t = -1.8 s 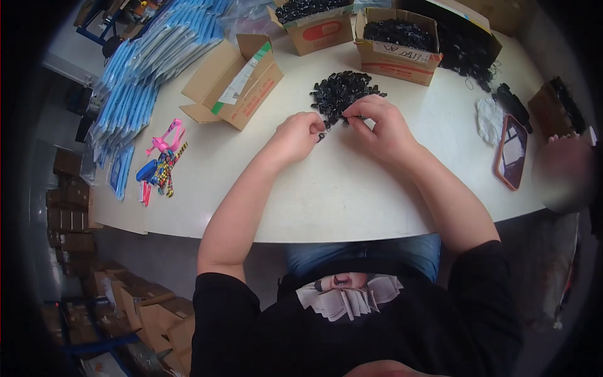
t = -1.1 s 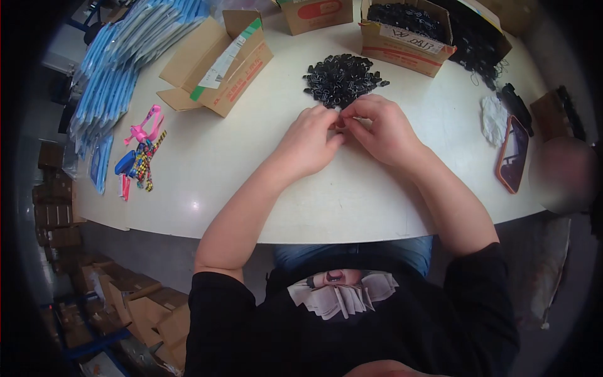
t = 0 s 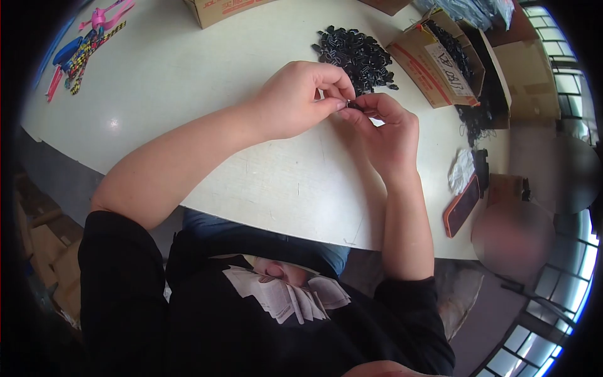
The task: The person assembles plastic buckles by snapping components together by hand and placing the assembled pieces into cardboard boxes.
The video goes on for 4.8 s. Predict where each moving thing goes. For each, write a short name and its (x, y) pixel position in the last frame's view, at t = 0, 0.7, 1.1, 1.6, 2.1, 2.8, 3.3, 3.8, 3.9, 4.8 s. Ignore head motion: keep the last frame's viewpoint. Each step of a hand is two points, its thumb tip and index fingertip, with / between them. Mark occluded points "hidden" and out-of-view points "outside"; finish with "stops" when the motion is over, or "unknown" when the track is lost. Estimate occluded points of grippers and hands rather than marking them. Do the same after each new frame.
left hand: (338, 104)/(345, 99) (340, 94)/(343, 88) (342, 109)/(347, 88) (340, 105)/(349, 84) (339, 99)/(349, 83) (341, 100)/(352, 91) (342, 104)/(342, 99) (342, 105)/(343, 100) (341, 104)/(343, 99) (332, 96)/(330, 97)
right hand: (343, 112)/(351, 103) (346, 109)/(347, 98) (352, 103)/(349, 101) (353, 103)/(348, 105) (355, 102)/(348, 107) (363, 97)/(356, 106) unknown

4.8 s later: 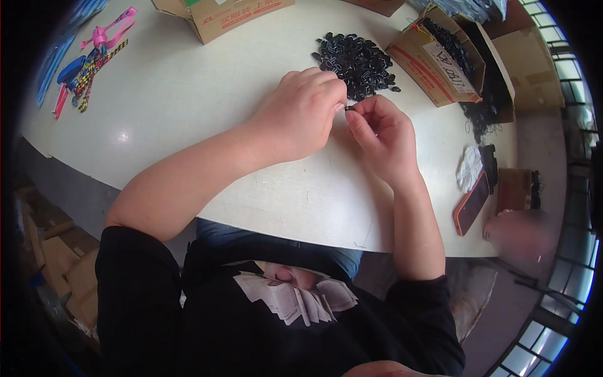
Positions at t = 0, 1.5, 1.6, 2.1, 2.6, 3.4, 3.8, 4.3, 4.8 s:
small black plastic buckle: (348, 108) (356, 103) (359, 102) (361, 101) hidden hidden hidden hidden hidden
left hand: (334, 104)/(332, 104) (346, 94)/(341, 99) (352, 100)/(347, 99) (341, 83)/(330, 85) outside unknown
right hand: (345, 116)/(352, 118) (364, 114)/(368, 111) (367, 113)/(368, 110) (366, 110)/(368, 104) (478, 71)/(485, 64) (412, 112)/(412, 106) (413, 116)/(412, 110) (404, 116)/(403, 110) (403, 107)/(404, 99)

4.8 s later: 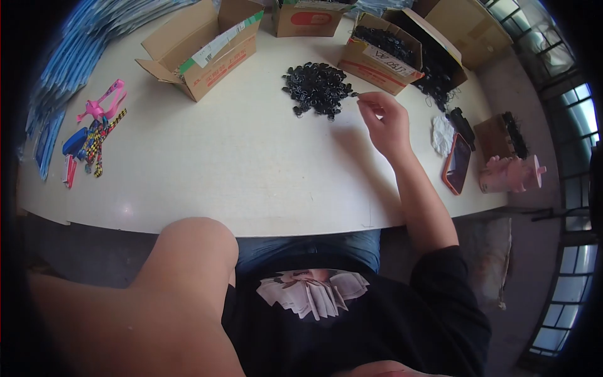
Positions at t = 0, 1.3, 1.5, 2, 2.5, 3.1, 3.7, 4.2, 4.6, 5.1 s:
small black plastic buckle: (355, 94) (345, 110) (334, 114) (329, 122) (330, 121) (328, 123) (331, 121) (323, 124) (327, 118) (328, 118)
right hand: (360, 105)/(359, 99) (349, 99)/(344, 102) (339, 114)/(335, 113) (331, 128)/(328, 111) (330, 126)/(326, 119) (326, 131)/(330, 131) (331, 124)/(332, 126) (325, 132)/(329, 129) (329, 124)/(330, 117) (333, 122)/(334, 116)

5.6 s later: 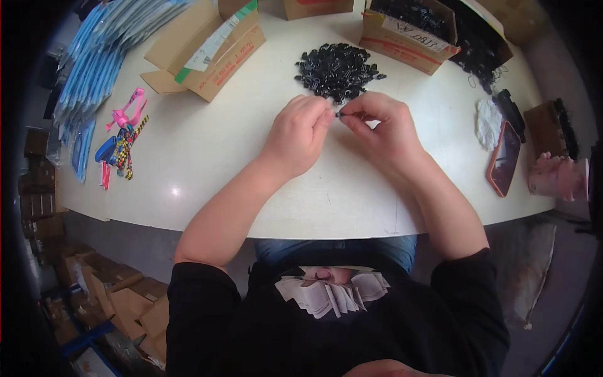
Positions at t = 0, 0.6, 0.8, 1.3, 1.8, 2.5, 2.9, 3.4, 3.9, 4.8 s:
left hand: (334, 113)/(326, 111) (187, 20)/(183, 18) (167, 87)/(161, 61) (243, 286)/(242, 286) (246, 299)/(257, 294) (250, 295)/(253, 287) (251, 306)/(243, 290) (255, 302)/(245, 294) (254, 302)/(246, 292) (257, 292)/(245, 281)
right hand: (346, 119)/(347, 112) (434, 27)/(434, 18) (423, 48)/(427, 31) (415, 41)/(419, 21) (399, 73)/(396, 63) outside outside (266, 298)/(253, 297) (281, 292)/(265, 297) (271, 266)/(251, 270)

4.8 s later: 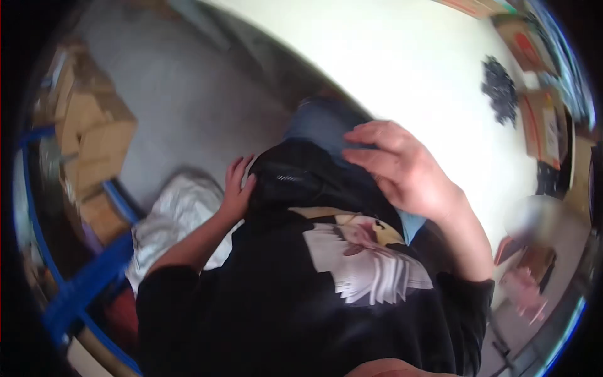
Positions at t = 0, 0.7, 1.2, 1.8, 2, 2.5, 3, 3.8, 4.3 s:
small black plastic buckle: hidden (500, 121) (493, 124) (507, 121) (510, 123) (508, 124) (511, 126) (506, 124) (503, 124)
left hand: (254, 178)/(248, 156) (270, 174)/(276, 150) (466, 136)/(470, 129) (499, 118)/(504, 115) (502, 117)/(508, 116) (499, 115)/(507, 117) (503, 121)/(509, 120) (500, 115)/(505, 117) (501, 113)/(502, 113)
right hand: (377, 167)/(356, 152) (504, 132)/(503, 122) (491, 132)/(496, 129) (507, 127)/(508, 120) (510, 127)/(510, 119) (506, 128)/(503, 129) (510, 128)/(507, 128) (505, 128)/(503, 130) (501, 129)/(502, 131)

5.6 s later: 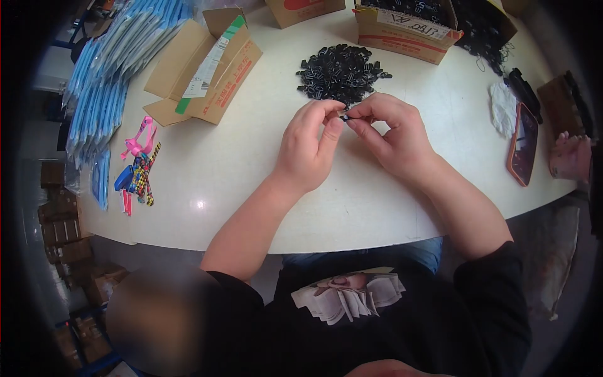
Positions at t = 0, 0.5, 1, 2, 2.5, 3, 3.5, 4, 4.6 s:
small black plastic buckle: hidden hidden hidden (337, 115) (333, 123) (351, 110) (343, 117) (342, 125) (345, 122)
left hand: (337, 115)/(338, 115) (336, 113)/(330, 119) (175, 57)/(178, 55) (333, 123)/(325, 117) (329, 130)/(327, 118) (333, 128)/(341, 104) (332, 124)/(331, 119) (329, 126)/(328, 125) (334, 131)/(335, 123)
right hand: (355, 123)/(355, 117) (352, 122)/(352, 117) (424, 18)/(422, 7) (352, 125)/(351, 118) (337, 129)/(339, 130) (356, 104)/(351, 102) (346, 118)/(338, 113) (344, 129)/(349, 131) (345, 125)/(348, 127)

